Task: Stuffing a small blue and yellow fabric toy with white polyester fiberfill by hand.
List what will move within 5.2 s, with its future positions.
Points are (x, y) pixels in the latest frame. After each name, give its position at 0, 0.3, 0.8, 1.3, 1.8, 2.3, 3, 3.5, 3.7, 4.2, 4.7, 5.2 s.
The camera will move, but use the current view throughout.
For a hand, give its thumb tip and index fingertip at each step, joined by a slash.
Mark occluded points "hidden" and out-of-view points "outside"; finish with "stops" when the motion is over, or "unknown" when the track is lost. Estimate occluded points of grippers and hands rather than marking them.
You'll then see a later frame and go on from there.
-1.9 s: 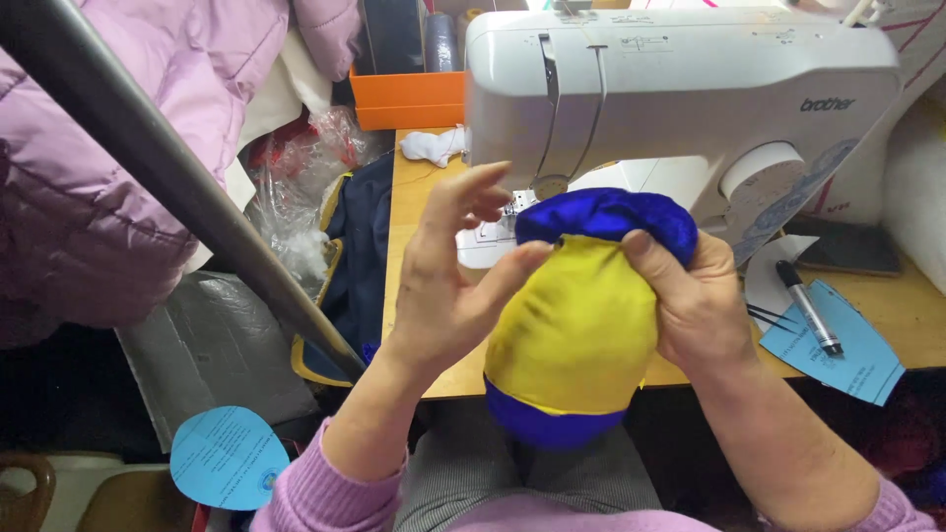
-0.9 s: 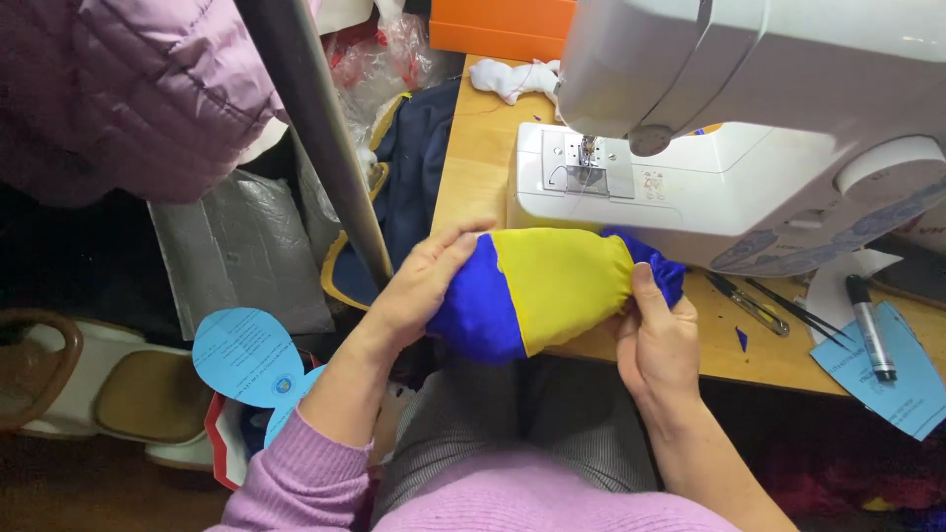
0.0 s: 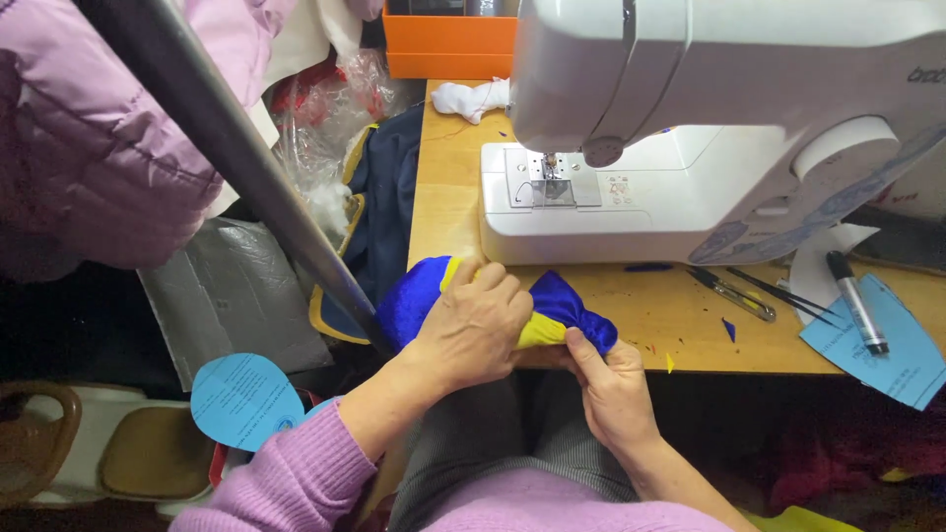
blue and yellow fabric toy: (510, 310) (505, 292) (485, 295) (473, 315) (472, 302) (466, 312) (474, 300) (479, 294) (515, 292) (669, 267) (636, 319) (652, 298)
white fiberfill clump: hidden hidden hidden hidden hidden (327, 192) (198, 300) (200, 422) (342, 367) (626, 221) (708, 232) (455, 250)
left hand: (520, 335)/(509, 318) (509, 326)/(510, 262) (502, 366)/(488, 329) (333, 224)/(348, 190) (353, 201)/(346, 192) (319, 208)/(317, 162) (252, 264)/(229, 252) (324, 297)/(287, 262) (401, 285)/(360, 236) (608, 267)/(563, 147) (652, 241)/(684, 202) (465, 261)/(490, 238)
right hand: (568, 333)/(554, 323) (607, 335)/(579, 318) (586, 300)/(586, 290) (566, 314)/(561, 297) (549, 316)/(546, 300) (559, 315)/(557, 296) (578, 290)/(574, 275) (583, 285)/(581, 285) (616, 278)/(612, 279) (695, 271)/(687, 265) (676, 257)/(676, 238) (719, 226)/(728, 191)

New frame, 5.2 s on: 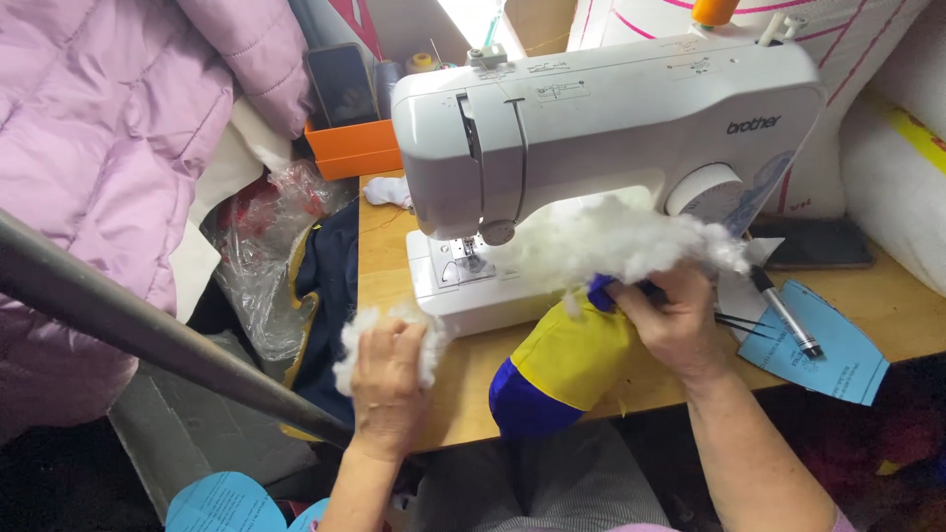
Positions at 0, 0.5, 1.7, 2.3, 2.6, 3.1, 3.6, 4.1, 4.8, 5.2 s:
blue and yellow fabric toy: (569, 359) (567, 390) (611, 378) (539, 271) (560, 265) (556, 252) (575, 264) (562, 272) (559, 273) (548, 279)
white fiberfill clump: (390, 343) (406, 369) (389, 380) stops
white fiberfill clump: (628, 244) (612, 258) (549, 356) (543, 350) (562, 335) (551, 341) (556, 349) (549, 372) (543, 381) (541, 387)
left hand: (405, 349)/(422, 325) (438, 397)/(402, 352) (528, 376)/(506, 313) (542, 351)/(513, 319) (546, 340)/(539, 328) (548, 321)/(522, 288) (530, 313)/(542, 313) (547, 324)/(555, 316) (533, 320)/(556, 299) (538, 320)/(538, 289)
right hand: (611, 285)/(611, 253) (642, 296)/(633, 247) (599, 326)/(603, 309) (551, 336)/(565, 300) (563, 327)/(555, 309) (565, 324)/(567, 303) (561, 320)/(555, 328) (556, 324)/(574, 315) (571, 327)/(558, 327) (563, 336)/(559, 307)

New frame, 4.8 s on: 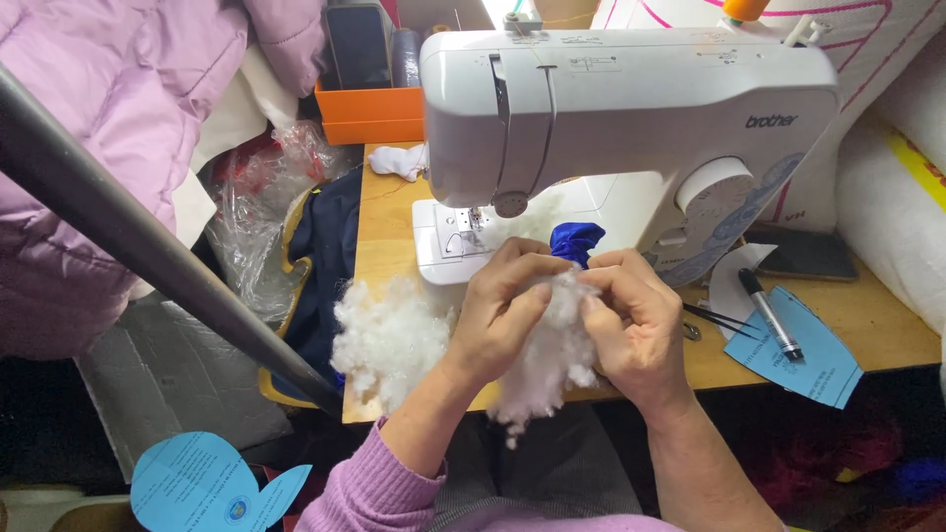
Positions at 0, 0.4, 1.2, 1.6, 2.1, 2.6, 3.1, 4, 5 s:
blue and yellow fabric toy: (575, 242) (560, 250) (559, 250) (544, 233) (549, 229) (541, 243) (544, 255) (551, 246) (576, 228)
white fiberfill clump: (550, 347) (545, 356) (575, 329) (564, 315) (564, 309) (571, 329) (556, 327) (555, 348) (560, 333)
left hand: (546, 287)/(569, 269) (545, 292)/(550, 260) (566, 318)/(560, 293) (571, 301)/(536, 259) (549, 295)/(569, 277) (555, 307)/(569, 266) (589, 291)/(539, 285) (534, 288)/(556, 261) (547, 290)/(537, 258)
right hand: (582, 297)/(569, 296) (571, 307)/(571, 277) (579, 282)/(607, 284) (585, 294)/(590, 280) (581, 302)/(574, 312) (572, 295)/(601, 291) (563, 308)/(565, 304) (566, 302)/(579, 266) (567, 310)/(580, 277)

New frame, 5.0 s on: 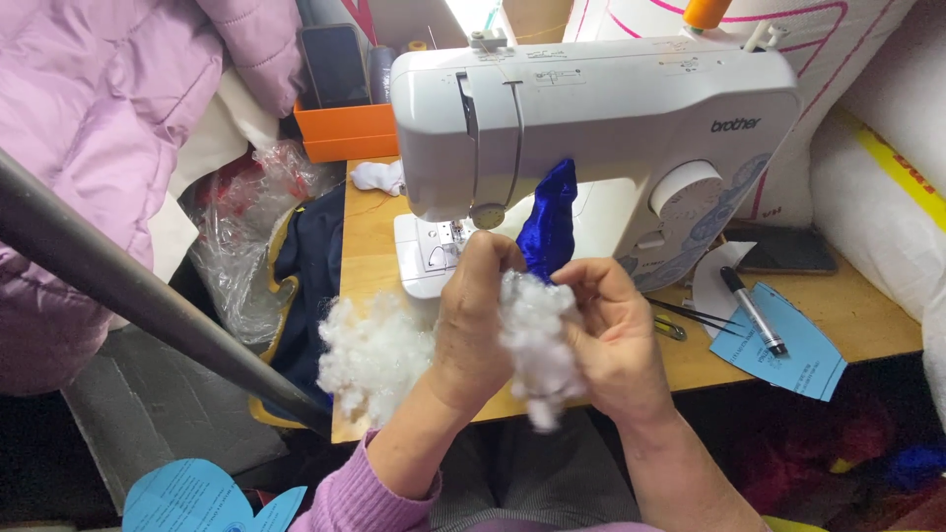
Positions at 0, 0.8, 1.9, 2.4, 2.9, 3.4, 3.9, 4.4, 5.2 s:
blue and yellow fabric toy: (548, 236) (528, 238) (552, 239) (552, 240) (548, 221) (548, 234) (557, 258) (574, 274) (567, 259)
white fiberfill clump: (538, 340) (526, 329) (546, 318) (567, 326) (559, 298) (567, 314) (560, 312) (586, 322) hidden
left hand: (524, 298)/(512, 268) (541, 267)/(500, 275) (531, 290)/(536, 254) (538, 302)/(543, 274) (521, 302)/(538, 267) (546, 308)/(542, 284) (538, 291)/(556, 281) (569, 329)/(587, 263) (575, 336)/(590, 314)
right hand: (543, 317)/(556, 284) (549, 338)/(531, 289) (546, 294)/(565, 276) (553, 307)/(571, 283) (554, 283)/(570, 264) (551, 291)/(567, 286) (561, 288)/(569, 295) (579, 278)/(604, 266) (589, 286)/(608, 295)

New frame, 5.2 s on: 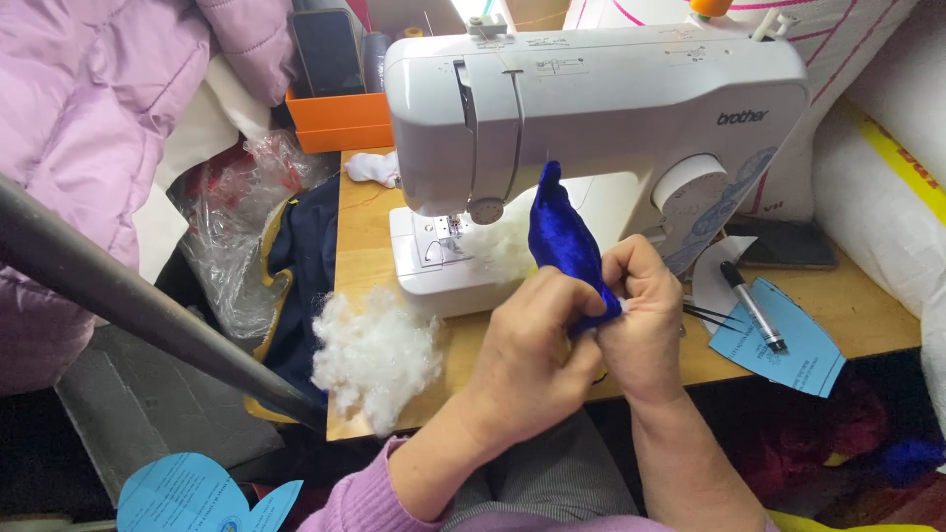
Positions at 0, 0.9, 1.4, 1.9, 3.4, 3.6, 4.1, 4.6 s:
blue and yellow fabric toy: (569, 259) (547, 325) (531, 325) (531, 341) (539, 447) (535, 434) (544, 442) (536, 475)
left hand: (577, 338)/(594, 317) (550, 259)/(526, 258) (503, 228)/(497, 211) (495, 234)/(501, 226) (563, 288)/(535, 327) (528, 291)/(511, 315) (553, 468)/(542, 395) (536, 389)/(556, 382)
right hand: (591, 286)/(611, 296) (579, 328)/(619, 317) (560, 352)/(557, 308) (558, 339)/(555, 332) (546, 498)/(525, 478) (544, 445)/(575, 434) (578, 507)/(540, 440) outside/(521, 411)

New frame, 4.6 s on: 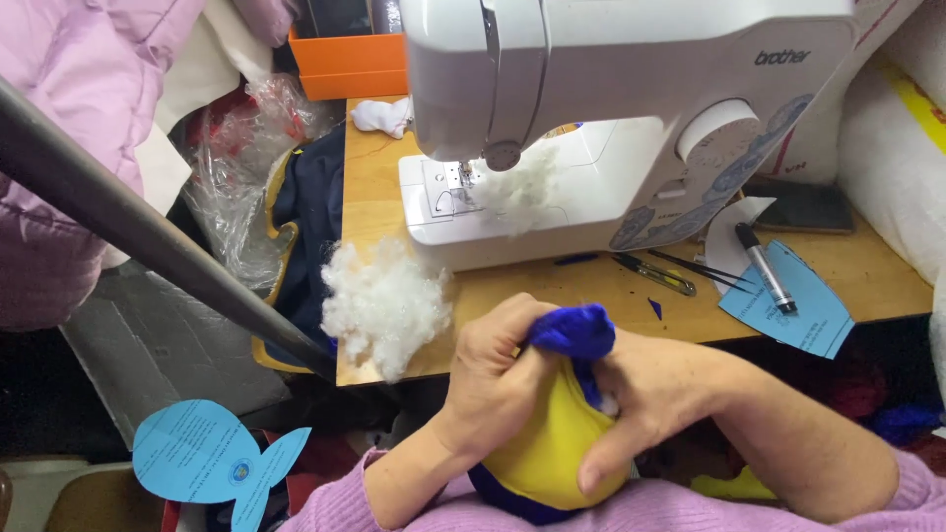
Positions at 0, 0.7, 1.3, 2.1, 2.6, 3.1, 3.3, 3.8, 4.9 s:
blue and yellow fabric toy: (550, 421) (557, 331) (617, 307) (617, 273) (547, 289) (526, 213) (535, 200) (525, 199) (548, 209)
white fiberfill clump: (384, 304) (384, 304) (384, 304) (384, 304) (406, 294) (481, 327) (506, 314) (517, 306) (522, 297)
small white fiberfill tuft: (520, 188) (520, 188) (520, 188) (423, 273) hidden hidden hidden hidden hidden
left hand: (554, 338)/(575, 331) (541, 269)/(557, 257) (535, 239)/(530, 204) (422, 279)/(378, 212) (450, 316)/(403, 249) (484, 326)/(473, 247) (529, 306)/(521, 250) (543, 273)/(507, 249) (525, 263)/(502, 240)
right hand: (590, 482)/(534, 363) (649, 285)/(630, 297) (702, 246)/(669, 241) (632, 226)/(627, 231) (535, 253)/(535, 250) (533, 253)/(532, 250) (533, 259)/(527, 255) (542, 267)/(538, 278) (537, 262)/(538, 274)

